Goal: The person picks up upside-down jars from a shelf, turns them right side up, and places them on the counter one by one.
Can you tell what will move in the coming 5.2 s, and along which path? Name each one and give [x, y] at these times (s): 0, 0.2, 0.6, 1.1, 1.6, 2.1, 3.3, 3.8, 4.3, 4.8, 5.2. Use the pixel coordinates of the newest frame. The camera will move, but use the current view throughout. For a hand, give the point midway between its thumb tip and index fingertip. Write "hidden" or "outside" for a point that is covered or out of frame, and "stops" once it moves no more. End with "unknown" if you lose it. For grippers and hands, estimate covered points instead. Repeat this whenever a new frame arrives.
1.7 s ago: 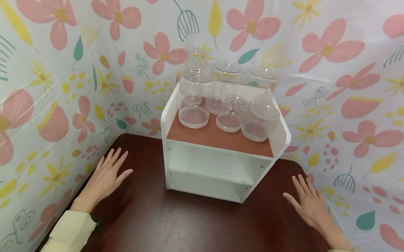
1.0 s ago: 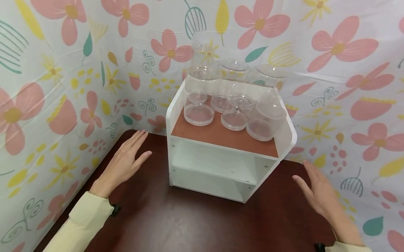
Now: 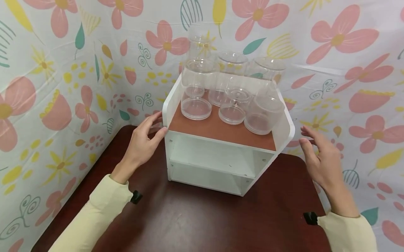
small frosted plastic jar: [263, 115] [263, 115] [263, 115] [263, 115] [263, 115] [263, 115] [267, 115] [269, 119] [266, 129] [261, 145] [255, 159]
right hand: [308, 131] [308, 124] [303, 111] [291, 105] [280, 104] [274, 105] [280, 106] [281, 113] [277, 124] [271, 142] [265, 154]

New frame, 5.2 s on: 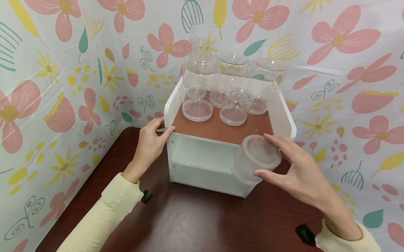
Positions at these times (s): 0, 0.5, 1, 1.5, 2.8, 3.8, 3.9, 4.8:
small frosted plastic jar: [256, 160] [245, 174] [235, 183] [227, 190] [223, 192] [217, 194] [217, 194] [211, 194]
left hand: [179, 124] [180, 124] [179, 123] [179, 123] [190, 164] [217, 197] [218, 198] [213, 196]
right hand: [266, 155] [255, 170] [244, 180] [235, 187] [233, 188] stops

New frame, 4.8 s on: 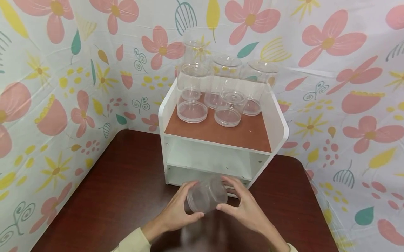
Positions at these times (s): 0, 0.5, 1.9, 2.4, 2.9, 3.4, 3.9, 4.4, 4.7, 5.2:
small frosted plastic jar: [206, 195] [199, 198] [177, 202] [169, 199] [167, 196] [165, 194] [168, 196] [171, 196] stops
left hand: [208, 196] [200, 200] [179, 199] [173, 196] [173, 192] [173, 190] [176, 193] [179, 194] stops
right hand: [226, 190] [243, 186] [266, 166] stops

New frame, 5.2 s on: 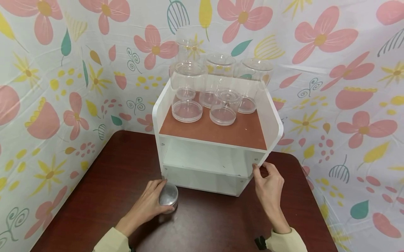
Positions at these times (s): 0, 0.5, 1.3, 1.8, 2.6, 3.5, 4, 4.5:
left hand: [177, 194] [176, 193] [174, 188] [164, 171] [180, 140] [178, 77] [183, 68] [188, 70]

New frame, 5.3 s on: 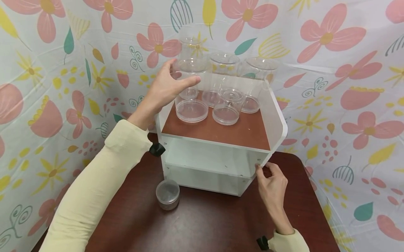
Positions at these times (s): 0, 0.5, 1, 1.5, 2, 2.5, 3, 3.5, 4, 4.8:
large clear plastic jar: [192, 90] [191, 92] [189, 100] [185, 112] [183, 134] [183, 150] [187, 161] [191, 167] [197, 180] [199, 183]
left hand: [194, 67] [193, 68] [188, 77] [183, 89] [181, 114] [181, 133] [185, 143] [188, 152] [193, 164] [191, 168]
right hand: [266, 165] [266, 165] [266, 165] [266, 165] [266, 165] [266, 166] [266, 166] [266, 165] [267, 166] [262, 179]

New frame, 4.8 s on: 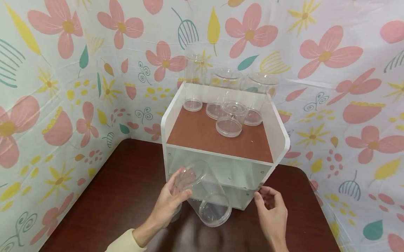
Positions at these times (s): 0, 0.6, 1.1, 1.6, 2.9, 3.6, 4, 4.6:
large clear plastic jar: [202, 193] [207, 196] [210, 197] [210, 197] [222, 197] [233, 202] [242, 204] [247, 208]
left hand: [194, 178] [196, 182] [198, 183] [199, 184] [187, 177] [169, 164] [172, 159] [176, 155]
right hand: [265, 190] [245, 202] [233, 208] [232, 210] [243, 208] [259, 207] [269, 208] [276, 210]

